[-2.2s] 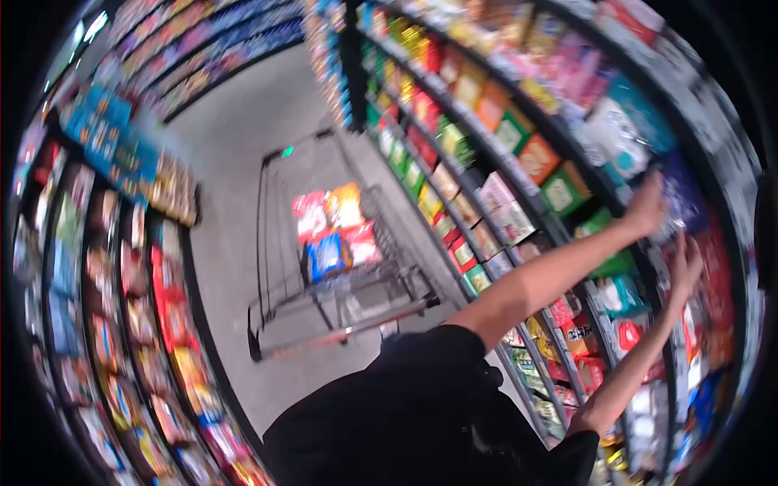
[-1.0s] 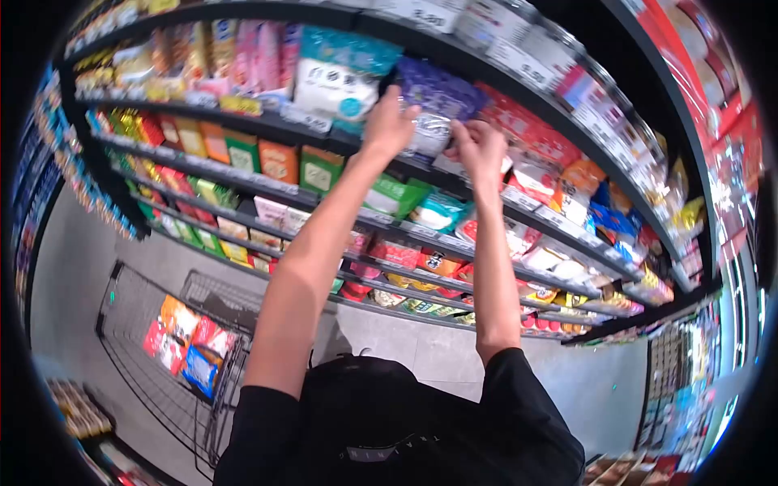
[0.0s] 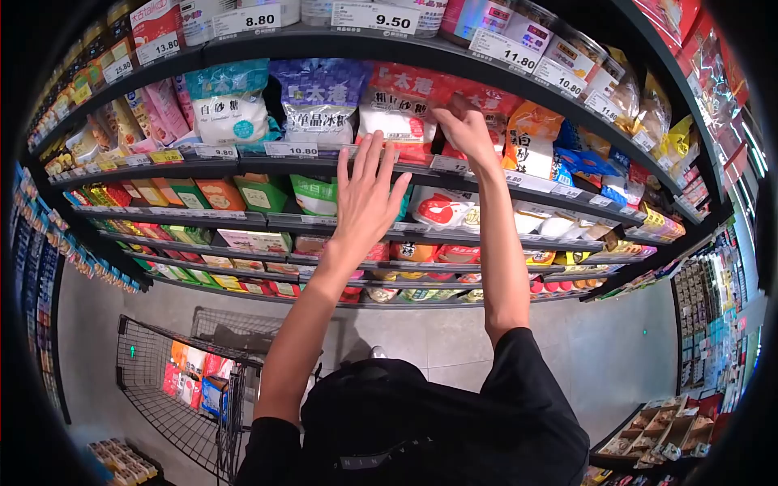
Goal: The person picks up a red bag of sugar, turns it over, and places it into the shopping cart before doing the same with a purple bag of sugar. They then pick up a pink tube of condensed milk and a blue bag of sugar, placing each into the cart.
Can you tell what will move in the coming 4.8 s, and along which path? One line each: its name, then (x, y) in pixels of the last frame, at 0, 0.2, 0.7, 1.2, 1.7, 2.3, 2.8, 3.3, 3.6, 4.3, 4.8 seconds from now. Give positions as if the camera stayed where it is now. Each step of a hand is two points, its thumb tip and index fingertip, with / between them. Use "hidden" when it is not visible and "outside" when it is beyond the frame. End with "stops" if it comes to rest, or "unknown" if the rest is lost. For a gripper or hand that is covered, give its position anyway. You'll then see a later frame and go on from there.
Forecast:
red bag of sugar: (396, 112) (396, 112) (404, 114) (434, 113) (465, 120) (447, 116) (443, 187) (408, 250) (413, 253) stops
left hand: (404, 177)/(391, 143) (402, 179)/(389, 145) (405, 178)/(389, 145) (396, 187)/(395, 161) (379, 219)/(384, 200) (417, 108)/(400, 94) (411, 209)/(407, 183) (376, 271)/(376, 257) (380, 277)/(382, 264) stops
right hand: (432, 109)/(432, 103) (437, 96)/(434, 97) (440, 104)/(431, 99) (478, 92)/(476, 84) (500, 98)/(497, 90) (479, 88)/(477, 80) (463, 181)/(453, 174) (449, 248)/(431, 242) (453, 252)/(434, 247) stops

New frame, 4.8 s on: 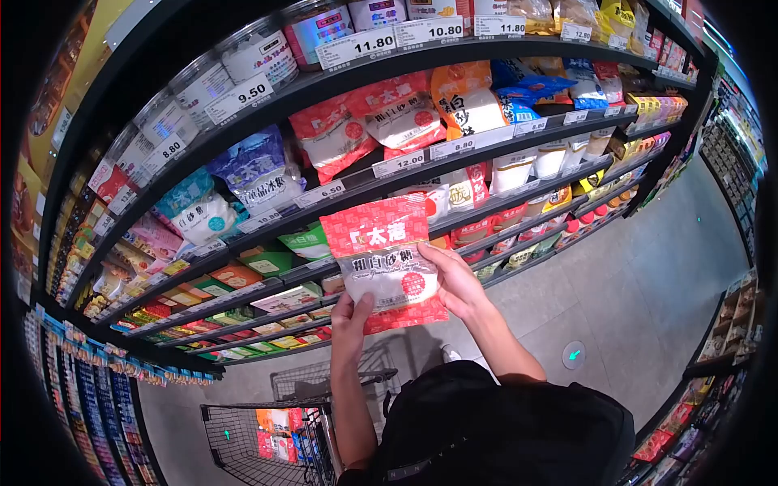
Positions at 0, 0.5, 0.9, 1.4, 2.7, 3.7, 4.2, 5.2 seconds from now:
right hand: (423, 247)/(407, 247) (417, 248)/(399, 249) (403, 265)/(391, 261) (401, 269)/(390, 264) (396, 277)/(388, 277) (396, 279)/(389, 281) (395, 278)/(387, 280) (401, 269)/(391, 283)

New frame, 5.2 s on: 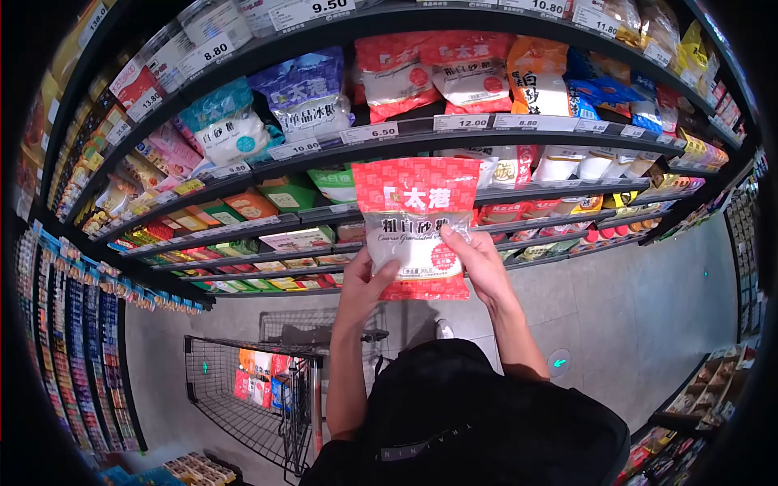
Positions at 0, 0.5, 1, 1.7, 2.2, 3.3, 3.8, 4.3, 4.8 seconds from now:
red bag of sugar: (416, 228) (423, 235) (414, 237) (313, 283) (235, 359) (231, 359) (227, 361) (233, 361) (239, 355)
left hand: (395, 263)/(394, 244) (404, 273)/(399, 249) (395, 279)/(391, 259) (308, 326)/(307, 310) (250, 390)/(235, 375) (245, 388)/(234, 374) (234, 391)/(229, 378) (241, 394)/(236, 378) (249, 388)/(246, 375)
right hand: (446, 231)/(430, 244) (448, 221)/(438, 211) (444, 227)/(434, 217) (344, 284)/(342, 277) (250, 358)/(251, 356) (241, 359)/(242, 354) (235, 353)/(240, 355) (243, 351)/(246, 353) (251, 345)/(256, 348)

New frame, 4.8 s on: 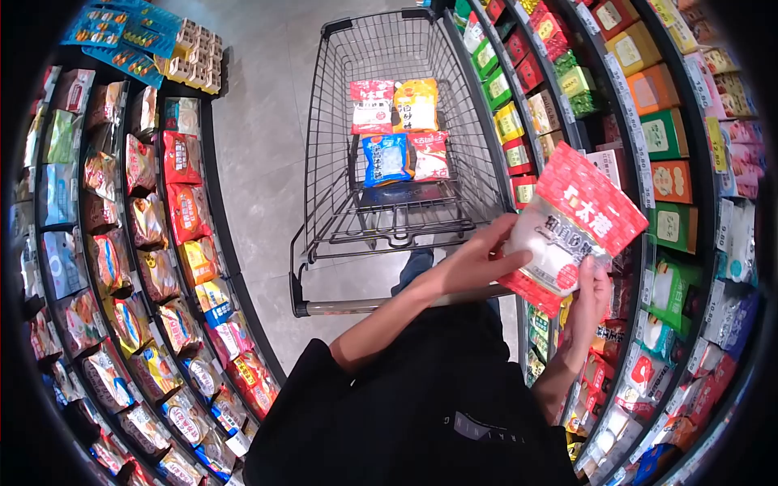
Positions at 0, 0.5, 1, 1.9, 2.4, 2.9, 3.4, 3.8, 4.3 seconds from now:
red bag of sugar: (566, 230) (565, 216) (612, 236) (657, 428) (655, 439) (655, 439) (655, 446) stops
left hand: (526, 260)/(530, 232) (535, 237)/(537, 217) (567, 260)/(566, 244) (623, 386)/(637, 369) (625, 393)/(637, 375) (619, 392)/(630, 373) (607, 415)/(630, 379) (610, 424)/(635, 388) (611, 417)/(634, 379)
right hand: (589, 261)/(577, 257) (594, 256)/(584, 248) (608, 281)/(597, 279) (631, 412)/(630, 399) (623, 420)/(614, 416) (622, 417)/(611, 417) (622, 424)/(613, 420) (624, 431)/(612, 430) (625, 428)/(616, 425)

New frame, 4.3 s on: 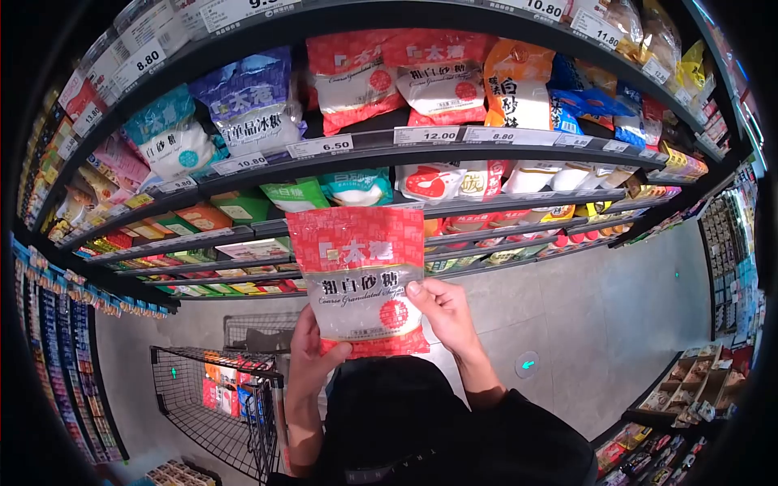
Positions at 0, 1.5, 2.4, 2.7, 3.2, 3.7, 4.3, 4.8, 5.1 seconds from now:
red bag of sugar: (361, 281) (174, 381) (177, 399) (200, 398) (192, 393) stops
left hand: (351, 347)/(324, 296) (208, 402)/(203, 387) (199, 405)/(197, 403) (227, 408)/(227, 408) (243, 404)/(236, 401) (232, 412)/(228, 408) (214, 395)/(213, 391) stops
right hand: (412, 288)/(407, 304) (218, 369)/(222, 369) (238, 397)/(231, 394) (240, 394)/(236, 390) (230, 398)/(226, 394) (205, 397)/(209, 391) (207, 393)/(212, 389) (203, 393)/(209, 389) (199, 391)/(205, 387)

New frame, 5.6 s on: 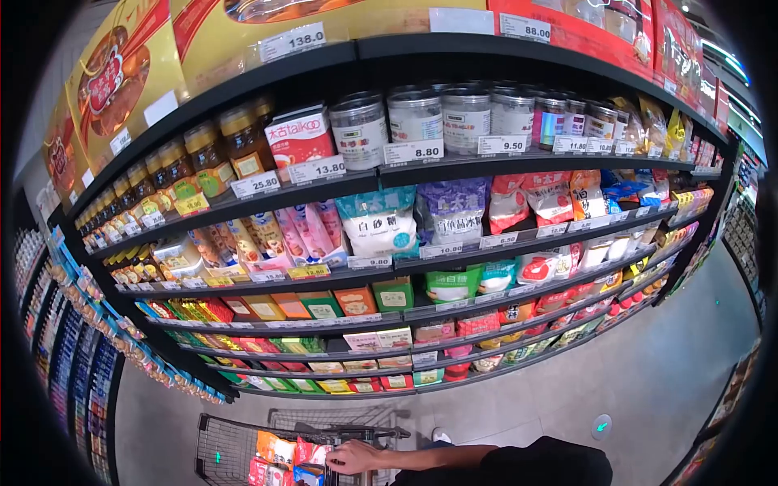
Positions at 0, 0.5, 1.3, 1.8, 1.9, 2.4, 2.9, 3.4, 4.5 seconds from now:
purple bag of sugar: (453, 214) (453, 214) (453, 214) (454, 212) (454, 212) (474, 203) (453, 327) (447, 341) (452, 328)
left hand: (304, 483)/(300, 479) (312, 440)/(308, 434) (438, 314)/(434, 297) (442, 223)/(429, 215) (443, 222)/(431, 215) (473, 220)/(436, 189) (445, 343)/(434, 323) (438, 360)/(425, 342) (435, 346)/(428, 328)
right hand: (330, 463)/(331, 459) (392, 408)/(389, 410) (497, 223)/(498, 212) (473, 217)/(483, 223) (472, 214)/(481, 221) (494, 191)/(492, 201) (475, 318)/(470, 313) (467, 338)/(463, 327) (475, 322)/(469, 311)

